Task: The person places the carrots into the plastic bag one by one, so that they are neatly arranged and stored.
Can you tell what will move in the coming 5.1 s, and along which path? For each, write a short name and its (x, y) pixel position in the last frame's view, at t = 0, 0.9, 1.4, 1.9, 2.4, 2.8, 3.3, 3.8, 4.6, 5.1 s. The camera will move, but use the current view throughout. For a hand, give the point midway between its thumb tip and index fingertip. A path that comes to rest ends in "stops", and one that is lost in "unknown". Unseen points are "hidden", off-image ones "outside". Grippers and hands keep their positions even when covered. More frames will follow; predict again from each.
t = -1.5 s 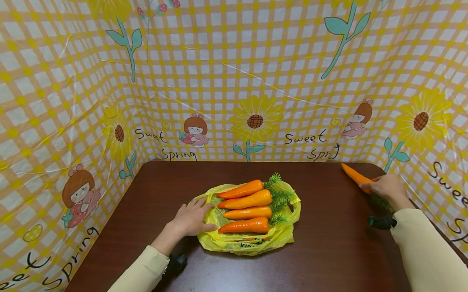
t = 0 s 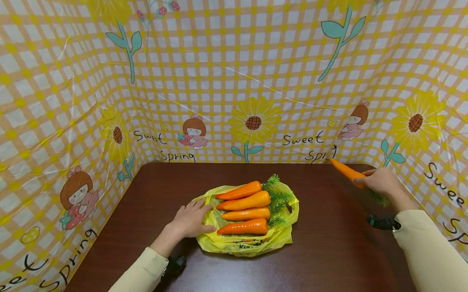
orange carrot with green leaves: (351, 174) (332, 167) (318, 166) (303, 168) (287, 174) (274, 186) (258, 200) (250, 212) (249, 215) hidden
right hand: (367, 178) (349, 169) (336, 169) (322, 171) (309, 177) (296, 189) (282, 201) (276, 212) (274, 213) unknown

